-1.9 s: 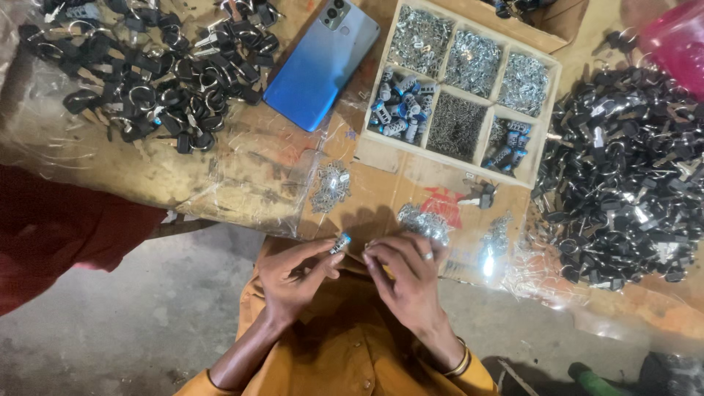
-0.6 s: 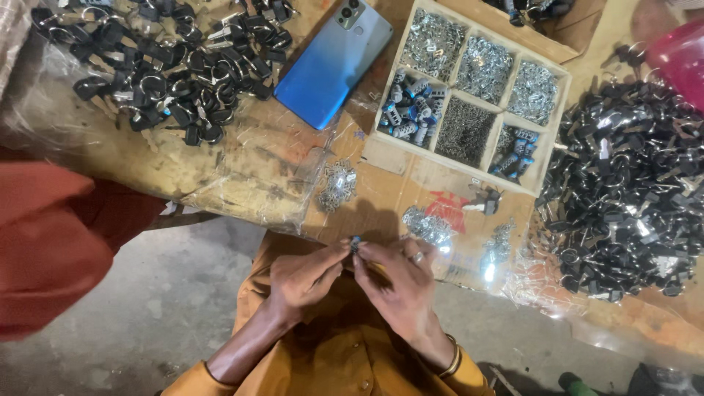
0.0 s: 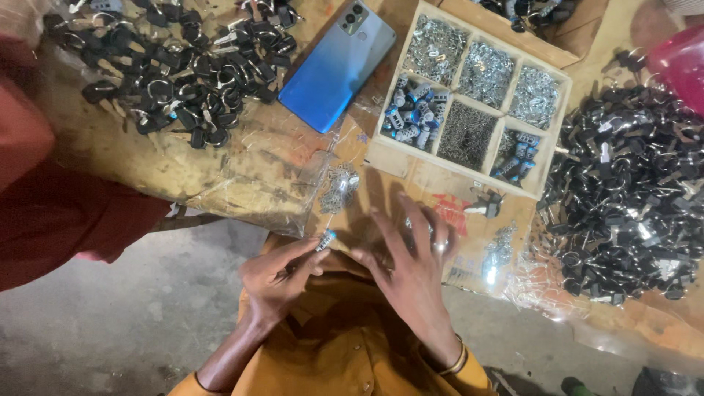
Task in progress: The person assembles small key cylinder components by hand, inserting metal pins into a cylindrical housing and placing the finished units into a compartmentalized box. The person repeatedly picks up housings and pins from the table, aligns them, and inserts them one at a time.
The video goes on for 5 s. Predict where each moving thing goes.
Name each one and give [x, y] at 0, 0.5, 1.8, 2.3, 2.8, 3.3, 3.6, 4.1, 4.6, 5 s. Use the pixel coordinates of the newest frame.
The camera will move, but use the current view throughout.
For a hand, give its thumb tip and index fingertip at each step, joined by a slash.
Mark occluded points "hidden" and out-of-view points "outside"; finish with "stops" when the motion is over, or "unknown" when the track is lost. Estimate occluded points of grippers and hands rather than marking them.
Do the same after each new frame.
silver lock cylinder with blue tip: [326, 240] [351, 246] [363, 246] [368, 247] [371, 249] [383, 258] [403, 290] [397, 269] [403, 276] hidden
black-headed keys on a ring: [487, 205] [487, 205] [487, 205] [487, 205] [487, 205] [487, 205] [487, 205] [519, 289] [432, 281] hidden
left hand: [318, 255]/[313, 238] [342, 261]/[341, 240] [356, 257]/[353, 241] [360, 259]/[358, 243] [365, 260]/[362, 243] [367, 271]/[372, 264] [397, 292]/[405, 281] [394, 273]/[401, 255] [396, 280]/[400, 266] [401, 285]/[395, 266]
right hand: [355, 256]/[376, 217] [389, 257]/[379, 243] [388, 277]/[397, 253] [387, 277]/[400, 258] [391, 271]/[390, 258] [387, 277]/[395, 253] [417, 273]/[421, 271] [533, 294]/[543, 280] [414, 284]/[420, 272] [676, 129]/[677, 117]

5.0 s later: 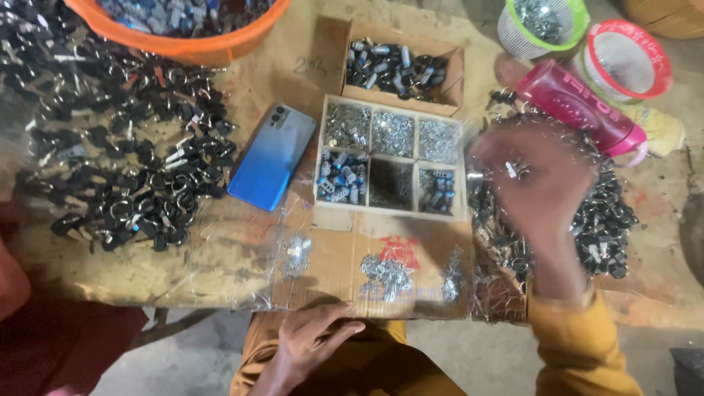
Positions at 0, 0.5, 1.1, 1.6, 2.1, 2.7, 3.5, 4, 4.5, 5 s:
silver lock cylinder with blue tip: hidden hidden hidden hidden [436, 184] [389, 171] [387, 171] [385, 177] [380, 178] [387, 172]
black-headed keys on a ring: hidden hidden [505, 247] [453, 238] [435, 237] [427, 227] stops
left hand: [357, 326]/[346, 309] [364, 329]/[361, 311] [423, 201]/[423, 198] [445, 200]/[440, 186] [434, 189]/[435, 182] [385, 181]/[389, 164] [385, 181]/[385, 161] [385, 184]/[382, 169] [383, 185]/[378, 172] [379, 181]/[380, 168]
right hand: [494, 152]/[486, 146] [501, 206]/[505, 189] [499, 250]/[504, 239] [459, 242]/[456, 231] [440, 239]/[438, 227] [405, 189]/[409, 180] [403, 167]/[396, 167] [395, 172]/[389, 170] [391, 179]/[384, 168] [399, 175]/[400, 166]

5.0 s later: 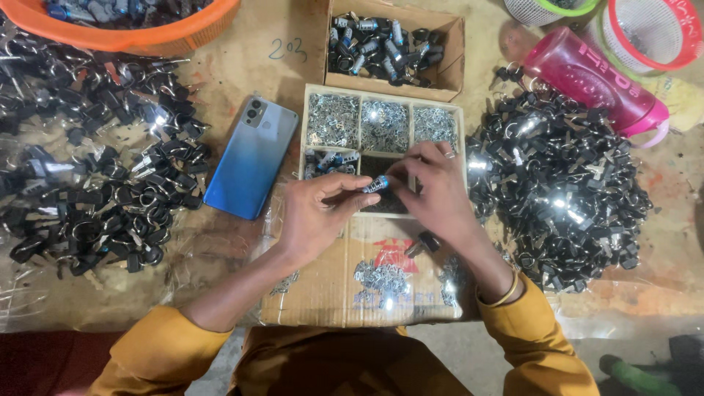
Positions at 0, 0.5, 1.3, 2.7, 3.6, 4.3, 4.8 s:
right hand: [391, 183]/[391, 173] [396, 186]/[396, 174] [383, 197]/[379, 187] [395, 182]/[388, 174] [390, 193]/[382, 183] [388, 204]/[377, 192] [397, 193]/[389, 182]

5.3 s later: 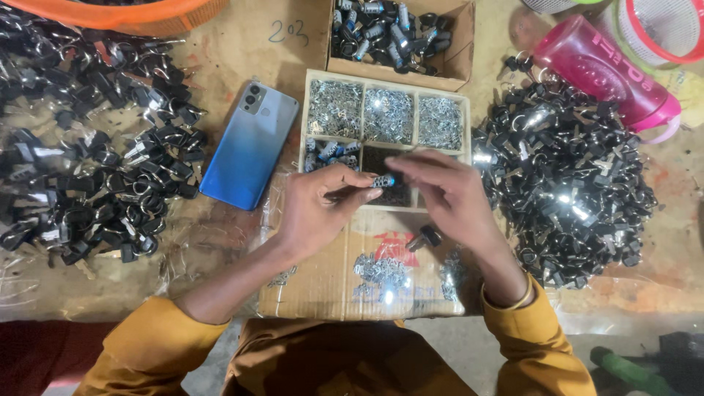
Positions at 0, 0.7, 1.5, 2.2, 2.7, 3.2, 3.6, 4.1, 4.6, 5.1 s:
silver lock cylinder with blue tip: [382, 181] [385, 215] [299, 339] [293, 325] [309, 320] [311, 322] [321, 319] [329, 320] [305, 321] [332, 319]
left hand: [370, 193]/[368, 182] [369, 227]/[367, 216] [295, 348]/[287, 332] [291, 337]/[282, 317] [307, 333]/[299, 315] [308, 335]/[299, 317] [318, 331]/[312, 312] [322, 333]/[319, 317] [302, 335]/[294, 318] [326, 334]/[322, 314]
right hand: [414, 179]/[390, 161] [437, 261]/[441, 250] [326, 304]/[324, 279] [326, 341]/[336, 287] [337, 342]/[338, 298] [331, 342]/[327, 303] [366, 321]/[370, 316] [343, 326]/[350, 302] [329, 306]/[325, 286] [358, 338]/[359, 332]

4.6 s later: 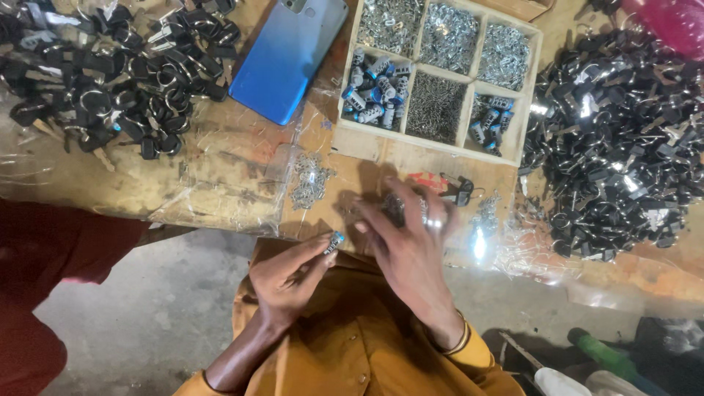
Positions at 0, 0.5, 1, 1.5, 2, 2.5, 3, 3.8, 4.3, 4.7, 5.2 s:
silver lock cylinder with blue tip: [333, 243] [362, 245] [375, 250] [366, 253] [361, 247] [362, 248] [367, 248] [385, 250] [388, 250] [384, 249] [382, 249]
left hand: [329, 257]/[323, 238] [353, 259]/[352, 239] [366, 263]/[365, 245] [359, 264]/[356, 249] [354, 261]/[351, 243] [356, 262]/[352, 243] [360, 262]/[357, 243] [374, 264]/[373, 250] [380, 259]/[379, 244] [375, 261]/[374, 244] [374, 262]/[372, 244]
right hand: [362, 231]/[361, 210] [385, 269]/[389, 262] [392, 258]/[409, 246] [399, 256]/[401, 238] [383, 273]/[405, 233] [382, 272]/[400, 237] [394, 268]/[397, 262] [393, 269]/[397, 258] [445, 262]/[475, 236] [416, 282]/[424, 275] [403, 256]/[405, 242]

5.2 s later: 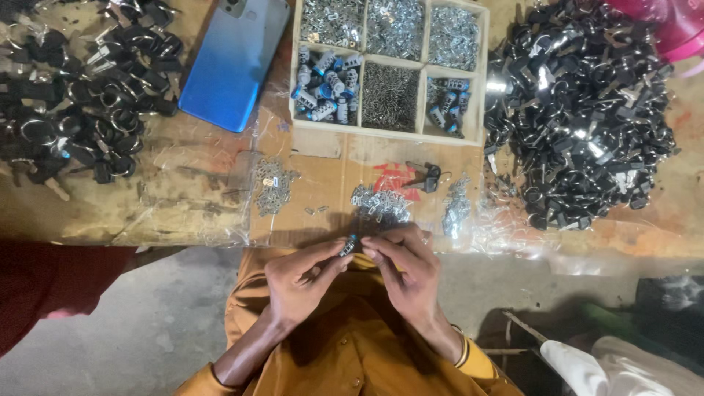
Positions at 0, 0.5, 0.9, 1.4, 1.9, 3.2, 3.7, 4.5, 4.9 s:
silver lock cylinder with blue tip: [349, 245] [353, 245] [329, 250] [328, 244] [330, 244] [300, 253] [310, 247] [345, 258] [349, 268]
left hand: [343, 259]/[338, 241] [339, 261]/[339, 250] [323, 266]/[319, 249] [324, 258]/[320, 242] [324, 258]/[319, 241] [296, 263]/[291, 249] [305, 259]/[300, 245] [331, 271]/[329, 263] [348, 273]/[347, 260]
right hand: [369, 250]/[368, 235] [360, 263]/[371, 244] [364, 255]/[372, 231] [361, 261]/[359, 256] [348, 256]/[348, 248] [316, 258]/[310, 250] [339, 261]/[336, 249] [343, 274]/[344, 251] [435, 202]/[439, 188]

